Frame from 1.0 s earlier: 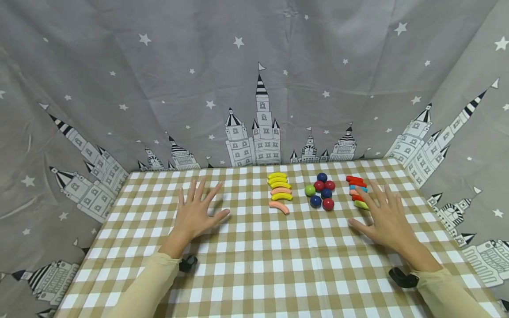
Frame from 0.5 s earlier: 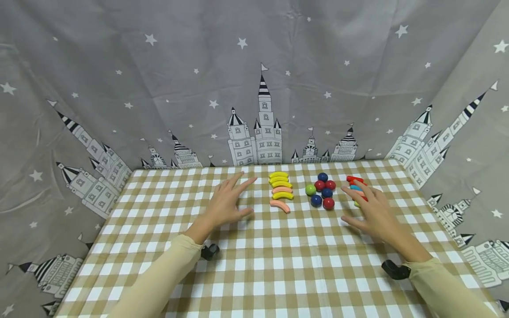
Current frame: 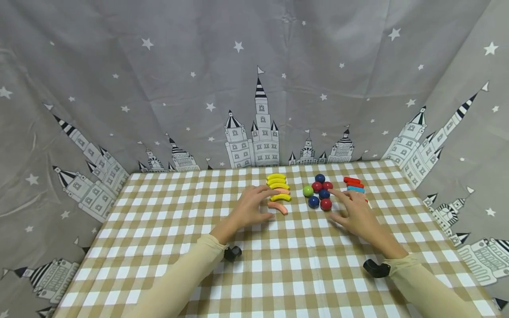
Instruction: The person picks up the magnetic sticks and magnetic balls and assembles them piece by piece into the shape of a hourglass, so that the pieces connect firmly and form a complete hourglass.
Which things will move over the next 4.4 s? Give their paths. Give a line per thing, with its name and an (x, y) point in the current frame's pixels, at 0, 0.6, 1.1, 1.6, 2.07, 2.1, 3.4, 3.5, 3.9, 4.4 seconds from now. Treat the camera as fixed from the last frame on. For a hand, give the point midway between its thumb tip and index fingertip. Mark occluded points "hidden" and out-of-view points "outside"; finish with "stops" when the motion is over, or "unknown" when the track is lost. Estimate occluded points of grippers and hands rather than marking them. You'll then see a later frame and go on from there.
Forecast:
pink curved magnetic stick: (278, 206) (279, 207) (276, 211) (274, 212) (272, 213) (272, 213) (269, 218) stops
red magnetic ball: (325, 204) (325, 204) (327, 206) (329, 207) (326, 212) (326, 212) (290, 217) (289, 217) (286, 219) (285, 219)
left hand: (268, 204) (276, 208) (272, 210) (269, 211) (268, 213) (267, 213) (264, 218) stops
right hand: (318, 202) (314, 205) (315, 206) (318, 207) (316, 213) (316, 213) (281, 218) (279, 218) (276, 219) (274, 218)

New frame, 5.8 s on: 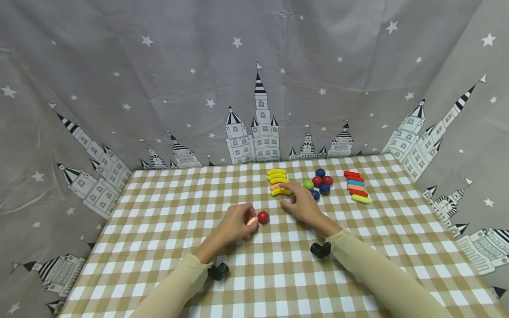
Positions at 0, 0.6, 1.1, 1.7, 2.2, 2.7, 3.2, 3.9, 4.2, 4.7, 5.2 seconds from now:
pink curved magnetic stick: (251, 221) (248, 223) (247, 231) (247, 233) (249, 235) (250, 236) (250, 236) (251, 236) (252, 238) (256, 242) (258, 244)
red magnetic ball: (263, 217) (259, 216) (258, 216) (258, 216) (258, 217) (258, 216) (258, 216) (255, 216) (254, 217) (253, 221) (251, 224)
yellow curved magnetic stick: (280, 191) (280, 194) (279, 202) (281, 204) (284, 207) (288, 211) (276, 212) (271, 213) (269, 212) (268, 215) (264, 215)
right hand: (270, 193) (271, 196) (269, 201) (267, 204) (271, 207) (275, 211) (265, 213) (260, 213) (258, 212) (275, 202) (298, 194)

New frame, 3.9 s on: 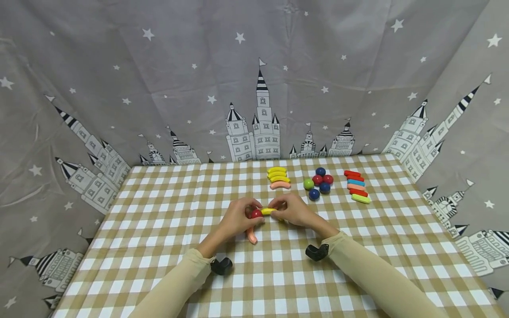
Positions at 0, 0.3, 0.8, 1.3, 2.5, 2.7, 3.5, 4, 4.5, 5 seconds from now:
pink curved magnetic stick: (251, 234) (251, 236) (256, 240) (258, 243) stops
red magnetic ball: (255, 214) (253, 215) (253, 219) (251, 222) (251, 222) (252, 222) hidden hidden (252, 227) (252, 227)
blue magnetic ball: (314, 194) (314, 194) (314, 194) (314, 194) (313, 199) (312, 200) (312, 204) (312, 204) (306, 206) (288, 209)
left hand: (254, 214) (251, 215) (250, 220) (248, 222) (248, 223) (249, 222) (261, 215) (260, 213) stops
right hand: (260, 211) (258, 210) (275, 200) (299, 193) (301, 199) (301, 200) (300, 203) (301, 204) (294, 205) (277, 209)

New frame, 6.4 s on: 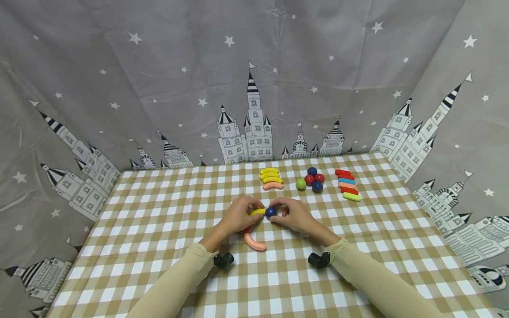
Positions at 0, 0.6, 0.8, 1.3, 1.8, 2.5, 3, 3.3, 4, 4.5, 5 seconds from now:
pink curved magnetic stick: (254, 245) (258, 247) (258, 247) (259, 249) (259, 249) (259, 249) (265, 249) (266, 249) (273, 244) (275, 245) (279, 242)
red magnetic ball: (247, 230) (245, 233) (243, 236) (242, 240) (242, 241) (242, 241) (248, 245) (248, 245) (255, 245) (256, 245) (263, 246)
yellow curved magnetic stick: (256, 212) (250, 214) (248, 215) (243, 221) (243, 222) (243, 223) (243, 230) (244, 231) (247, 232) stops
blue magnetic ball: (270, 213) (265, 212) (261, 212) (257, 214) (256, 214) stops
pink curved magnetic stick: (273, 185) (273, 185) (273, 185) (273, 185) (273, 186) (276, 199) (276, 200) (277, 201) (273, 209) (268, 211) (266, 210)
left hand: (254, 212) (248, 214) (245, 215) (241, 218) (245, 215) stops
right hand: (260, 213) (264, 204) (264, 196) (264, 188) (262, 188) (266, 200) (265, 201) (266, 203) (263, 210) (259, 212) (259, 209)

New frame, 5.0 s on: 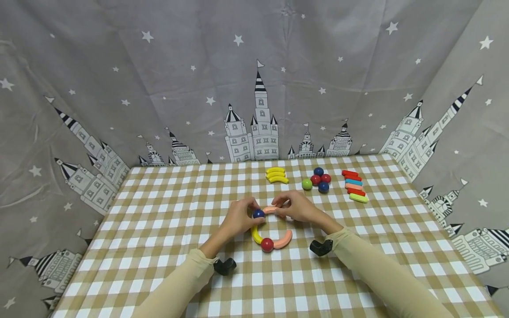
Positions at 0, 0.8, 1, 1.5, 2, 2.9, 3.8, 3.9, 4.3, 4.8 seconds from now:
pink curved magnetic stick: (284, 241) (289, 231) stops
red magnetic ball: (267, 245) (277, 239) stops
blue magnetic ball: (324, 187) (324, 187) (324, 187) (324, 187) (324, 187) (322, 192) (322, 193) (323, 193) (316, 196) (296, 204)
left hand: (253, 215) (252, 215) (253, 215) (253, 215) (253, 216) (252, 215) (263, 207) stops
right hand: (264, 209) (277, 214) (276, 216) (281, 205) (306, 187) (309, 190) (309, 191) (309, 191) (305, 195) (287, 202)

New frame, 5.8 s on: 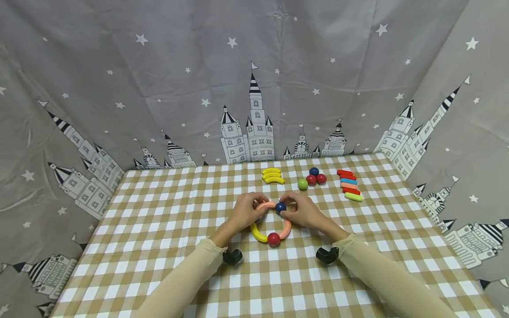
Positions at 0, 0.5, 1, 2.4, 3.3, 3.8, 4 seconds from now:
pink curved magnetic stick: (286, 230) (286, 229) (282, 227) (287, 215) (283, 211) stops
red magnetic ball: (274, 239) (274, 239) (275, 239) (293, 231) (292, 226) stops
yellow curved magnetic stick: (258, 234) (257, 235) (257, 240) (280, 243) stops
pink curved magnetic stick: (266, 205) (264, 205) (256, 209) (258, 223) stops
blue magnetic ball: (281, 208) (278, 207) (270, 207) stops
right hand: (271, 208) (274, 208) (270, 216) (272, 211) (270, 210) (278, 221) (279, 226)

